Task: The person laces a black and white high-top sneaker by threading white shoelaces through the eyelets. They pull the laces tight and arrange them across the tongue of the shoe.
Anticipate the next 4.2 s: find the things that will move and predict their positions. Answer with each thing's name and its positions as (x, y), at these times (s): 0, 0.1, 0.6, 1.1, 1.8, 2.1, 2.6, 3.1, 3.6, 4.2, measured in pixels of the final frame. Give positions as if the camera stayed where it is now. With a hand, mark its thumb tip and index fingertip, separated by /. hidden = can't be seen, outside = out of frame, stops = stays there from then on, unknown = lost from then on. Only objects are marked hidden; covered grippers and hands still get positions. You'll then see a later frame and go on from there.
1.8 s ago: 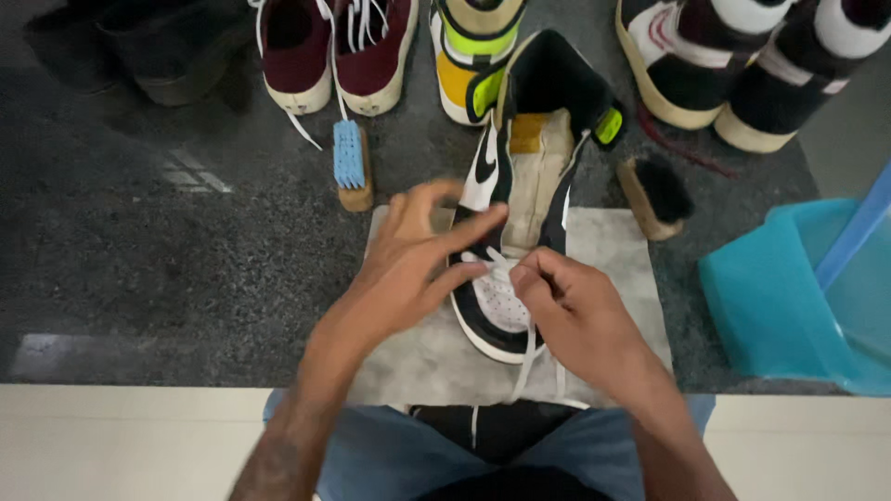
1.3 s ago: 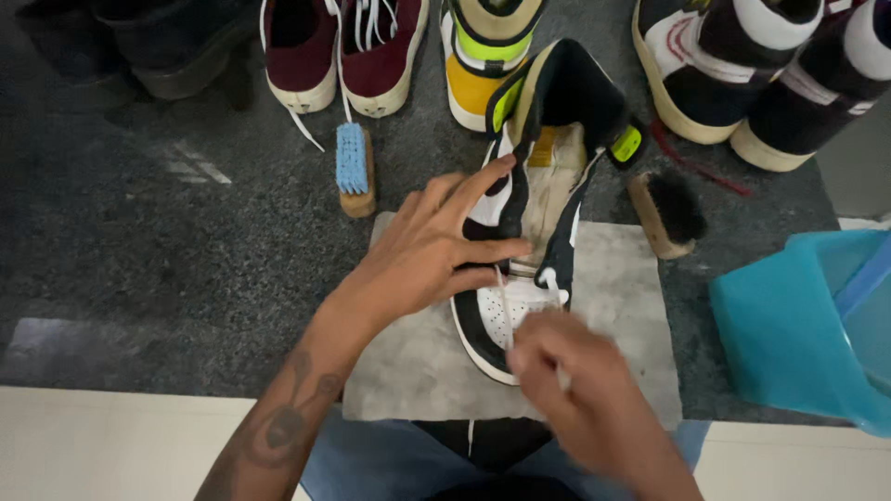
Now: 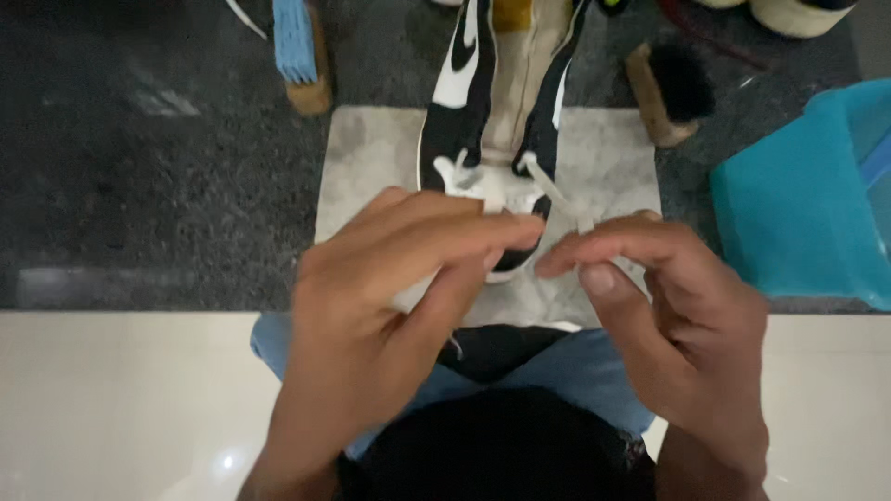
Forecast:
white shoelace: (546, 188) (534, 181) (529, 180) (459, 242) (480, 191) (472, 189) (479, 226) (480, 226) (479, 216) (476, 205)
left hand: (489, 250)/(528, 225) (491, 246)/(528, 226) (390, 212)/(443, 205) (506, 332)/(518, 327) (454, 159)/(486, 114) (461, 158)/(493, 118) (476, 191)/(492, 176) (486, 207)/(501, 178) (476, 224)/(495, 211) (475, 170)/(483, 165)
right hand: (595, 267)/(574, 253) (579, 266)/(552, 255) (558, 242)/(535, 227) (530, 198)/(537, 222) (478, 184)/(496, 219) (476, 216)/(497, 251) (534, 239)/(553, 220) (532, 234)/(532, 195) (524, 256)/(513, 210) (538, 193)/(550, 139)

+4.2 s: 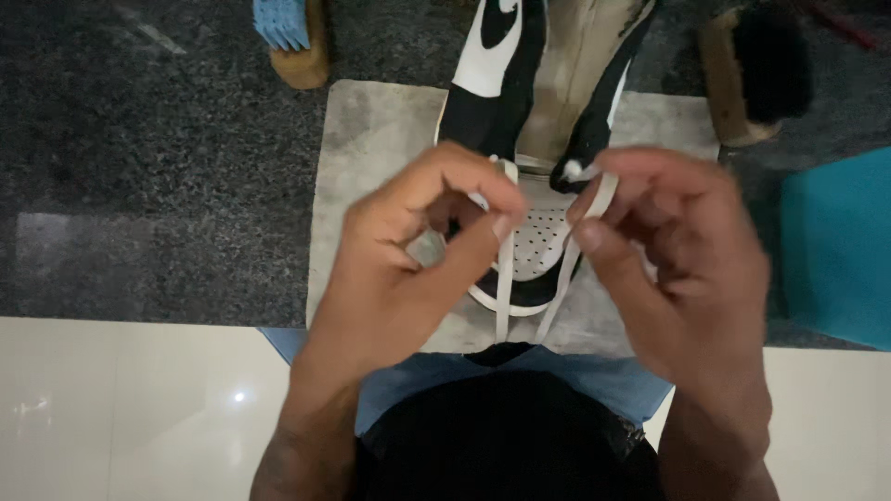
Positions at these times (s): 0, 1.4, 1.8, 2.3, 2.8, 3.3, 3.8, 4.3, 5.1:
white shoelace: (507, 250) (497, 180) (496, 243) (578, 274) (624, 246) (549, 228) (567, 235) (558, 233) (553, 263)
left hand: (511, 217)/(523, 210) (504, 184)/(488, 191) (501, 232)/(486, 274) (572, 298)/(562, 286) (582, 333)/(564, 345) (528, 183)/(639, 122) (351, 3)/(478, 13) (581, 335)/(643, 223) (516, 259)/(549, 258)
right hand: (584, 230)/(608, 165) (561, 201)/(589, 176) (594, 211)/(597, 249) (691, 295)/(640, 200) (719, 344)/(694, 280) (602, 328)/(563, 256) (633, 375)/(589, 375) (612, 295)/(599, 327) (641, 291)/(596, 308)

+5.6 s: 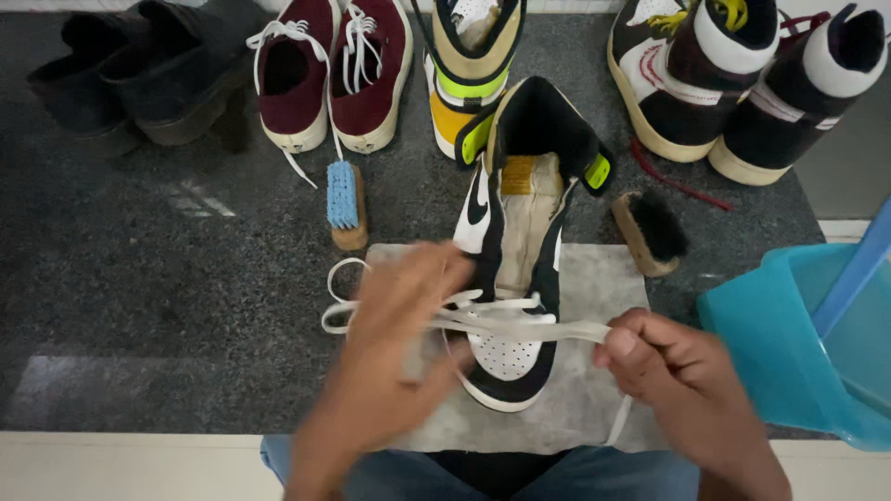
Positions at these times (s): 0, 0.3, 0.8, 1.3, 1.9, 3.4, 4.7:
white shoelace: (501, 327) (526, 314) (477, 285) (455, 291) (472, 306) (433, 313) (457, 318)
left hand: (459, 339)/(466, 262) (516, 323)/(526, 320) (394, 258)/(419, 262) (305, 250)/(314, 250) (466, 322)/(476, 313) (390, 329)/(381, 295) (329, 339)/(341, 295)
right hand: (616, 333)/(597, 368) (606, 325)/(581, 349) (598, 337)/(573, 352) (645, 306)/(623, 336) (600, 309)/(594, 296) (522, 332)/(502, 303) (701, 288)/(704, 274)

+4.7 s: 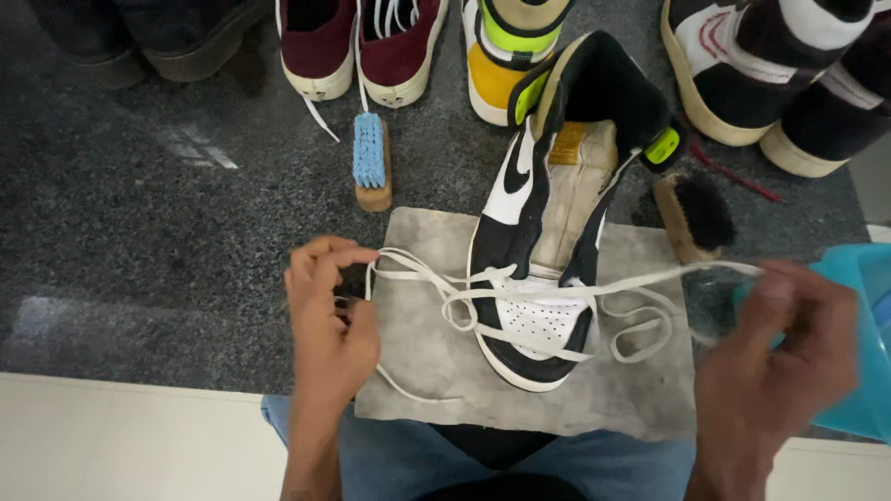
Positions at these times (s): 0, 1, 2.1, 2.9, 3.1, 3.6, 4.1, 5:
black and white high-top sneaker: (557, 216) (557, 216) (560, 215) (574, 214) (574, 214) (586, 215) (587, 212) (577, 233)
white shoelace: (501, 292) (482, 274) (398, 276) (504, 261) (505, 262) (614, 322) (639, 297) (619, 314)
left hand: (356, 304)/(371, 258) (327, 285)/(326, 248) (492, 263)/(495, 266) (503, 261)/(487, 283) (485, 259)/(476, 261) (586, 292)/(590, 297) (548, 283)/(570, 283) (526, 264)/(512, 255)
right hand: (771, 281)/(769, 267) (659, 325)/(677, 288) (564, 299)/(604, 239) (615, 294)/(609, 322) (660, 314)/(646, 346) (675, 312)/(666, 275) (693, 304)/(680, 289) (648, 287)/(638, 273)

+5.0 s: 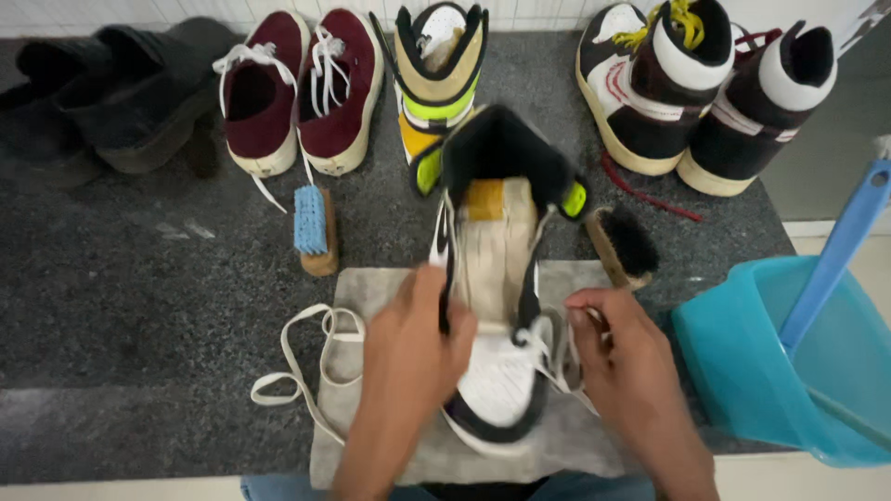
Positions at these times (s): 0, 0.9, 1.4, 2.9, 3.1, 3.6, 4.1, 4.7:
black and white high-top sneaker: (494, 278) (507, 259) (484, 259) (470, 266) (469, 266) (468, 266) (472, 268) (474, 272)
white shoelace: (546, 351) (562, 356) (541, 332) (428, 349) (429, 352) (428, 354) (433, 356) (433, 334)
left hand: (455, 313)/(439, 306) (520, 281)/(488, 295) (471, 263)/(430, 297) (448, 291)/(409, 318) (449, 289)/(405, 317) (431, 316)/(428, 324) (442, 341)/(429, 330) (440, 340)/(428, 341)
right hand: (576, 319)/(569, 306) (613, 356)/(606, 336) (602, 311)/(592, 308) (475, 331)/(465, 323) (475, 332)/(466, 322) (482, 337)/(478, 315) (478, 339)/(478, 313) (468, 332)/(466, 330)

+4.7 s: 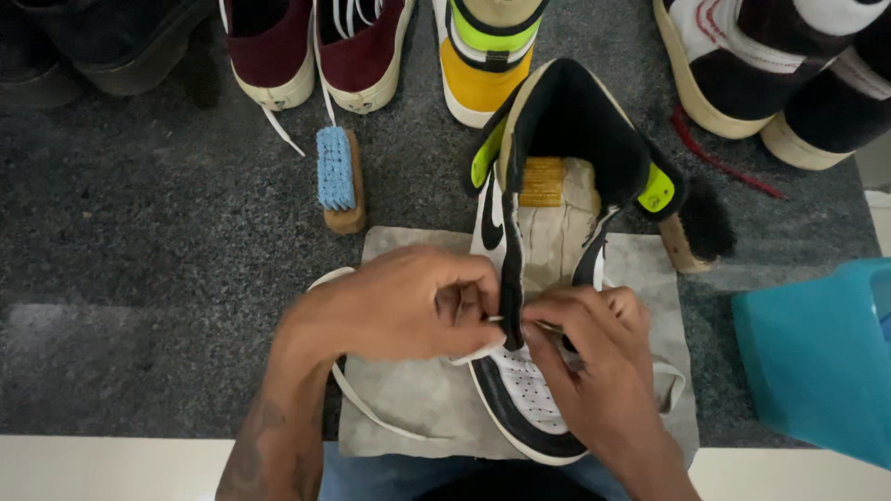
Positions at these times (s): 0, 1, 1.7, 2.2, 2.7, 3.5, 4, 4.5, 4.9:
white shoelace: (494, 327) (493, 323) (473, 323) (469, 323) (476, 322) (495, 323) (479, 315) (478, 319) (490, 323)
left hand: (500, 334)/(485, 333) (477, 318)/(480, 331) (445, 314)/(454, 322) (444, 314)/(448, 324) (491, 329)/(484, 297) (498, 332)/(499, 308) (471, 323)/(468, 290) (458, 315)/(462, 323) (488, 328)/(489, 331)
right hand: (528, 323)/(525, 321) (528, 328)/(522, 321) (525, 330)/(519, 319) (526, 334)/(527, 326) (540, 330)/(529, 326) (545, 342)/(545, 340) (553, 334)/(555, 338) (547, 329)/(549, 331) (548, 329)/(550, 328)

